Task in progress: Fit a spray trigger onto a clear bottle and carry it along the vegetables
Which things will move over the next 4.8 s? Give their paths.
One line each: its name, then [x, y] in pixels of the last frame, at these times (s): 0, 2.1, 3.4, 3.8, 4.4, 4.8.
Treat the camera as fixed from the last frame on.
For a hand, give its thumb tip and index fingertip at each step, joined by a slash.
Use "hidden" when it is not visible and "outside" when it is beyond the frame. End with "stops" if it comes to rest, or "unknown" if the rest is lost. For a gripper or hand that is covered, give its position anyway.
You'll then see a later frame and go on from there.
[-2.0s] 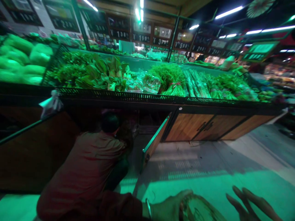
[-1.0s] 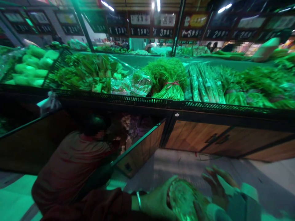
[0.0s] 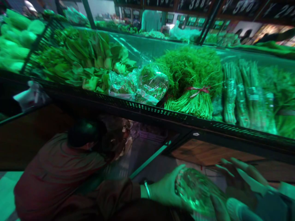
clear spray bottle with trigger head: [203, 193] [234, 164] [262, 138] [258, 138] [256, 139] [257, 144]
left hand: outside/[191, 170] [236, 195]/[214, 149] [256, 168]/[226, 131] [252, 167]/[226, 134] [248, 168]/[226, 134] [247, 171]/[227, 137]

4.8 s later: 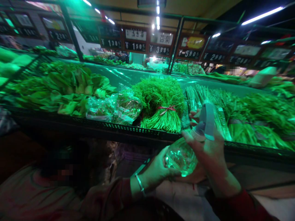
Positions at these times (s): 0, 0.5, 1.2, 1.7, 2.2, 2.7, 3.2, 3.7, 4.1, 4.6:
clear spray bottle with trigger head: [187, 150] [188, 156] [220, 164] [265, 178] [293, 188] [273, 158] [269, 145] outside outside outside
left hand: [184, 175]/[179, 147] [186, 181]/[175, 149] [220, 190]/[204, 157] [269, 208]/[235, 166] [290, 219]/[259, 177] [270, 180]/[254, 156] [266, 160]/[257, 147] outside/[283, 156] outside outside
right hand: [183, 130]/[192, 113] [185, 134]/[196, 114] [220, 141]/[231, 124] [271, 156]/[281, 133] outside [278, 140]/[288, 131] [269, 131]/[287, 119] outside outside outside

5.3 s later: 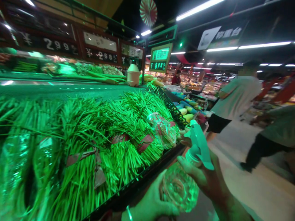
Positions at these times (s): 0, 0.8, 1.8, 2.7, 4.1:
clear spray bottle with trigger head: [183, 177] [206, 157] [240, 161] [228, 128] [243, 121]
left hand: [184, 220]/[179, 175] [210, 185]/[190, 155] [246, 184]/[215, 160] [232, 141]/[219, 131] [244, 131]/[230, 126]
right hand: [179, 155]/[183, 135] [207, 139]/[205, 127] [242, 144]/[237, 128] [226, 120]/[229, 108] [245, 114]/[244, 106]

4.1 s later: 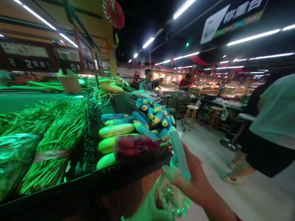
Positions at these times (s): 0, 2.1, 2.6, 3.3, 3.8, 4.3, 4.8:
clear spray bottle with trigger head: [175, 185] [208, 125] [230, 116] [207, 116] [194, 111] [188, 105] [186, 101]
left hand: [177, 220]/[173, 179] [203, 132]/[203, 133] unknown
right hand: [167, 165]/[169, 137] [208, 116]/[204, 105] [223, 115]/[221, 105] [205, 110]/[202, 101] [193, 106]/[191, 101] [186, 101]/[185, 97] [185, 96]/[184, 94]

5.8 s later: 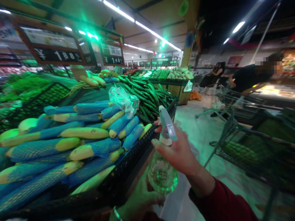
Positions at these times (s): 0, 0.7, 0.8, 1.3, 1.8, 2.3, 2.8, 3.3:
clear spray bottle with trigger head: [164, 163] [159, 124] [157, 123] [176, 113] [195, 112] [194, 109] [184, 100] [177, 100]
left hand: [167, 202]/[164, 176] [163, 143]/[160, 128] [162, 140]/[156, 126] [179, 131]/[174, 119] [200, 128]/[190, 120] [191, 118]/[190, 117] [187, 108]/[183, 106] [180, 108]/[175, 106]
right hand: [156, 139]/[156, 129] [154, 109]/[154, 104] [152, 109]/[152, 103] [172, 100]/[169, 96] [193, 99]/[189, 95] [193, 97]/[189, 92] [181, 93]/[177, 86] [175, 92]/[171, 86]

